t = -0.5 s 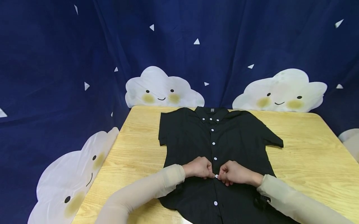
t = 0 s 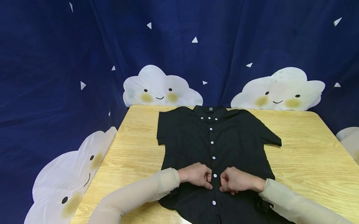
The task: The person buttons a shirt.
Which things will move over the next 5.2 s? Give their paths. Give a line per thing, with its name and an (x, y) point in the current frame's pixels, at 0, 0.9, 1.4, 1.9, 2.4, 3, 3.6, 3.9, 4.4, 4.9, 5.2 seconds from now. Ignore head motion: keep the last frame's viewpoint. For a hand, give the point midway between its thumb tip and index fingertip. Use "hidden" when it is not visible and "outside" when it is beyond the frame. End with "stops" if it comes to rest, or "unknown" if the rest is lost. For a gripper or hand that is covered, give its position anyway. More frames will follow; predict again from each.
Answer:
left hand: (211, 186) (213, 186) (215, 187) (217, 201) (216, 205) stops
right hand: (224, 189) (222, 196) (220, 197) (224, 200) (225, 197) (228, 205) (228, 205) (226, 205) (222, 207) stops

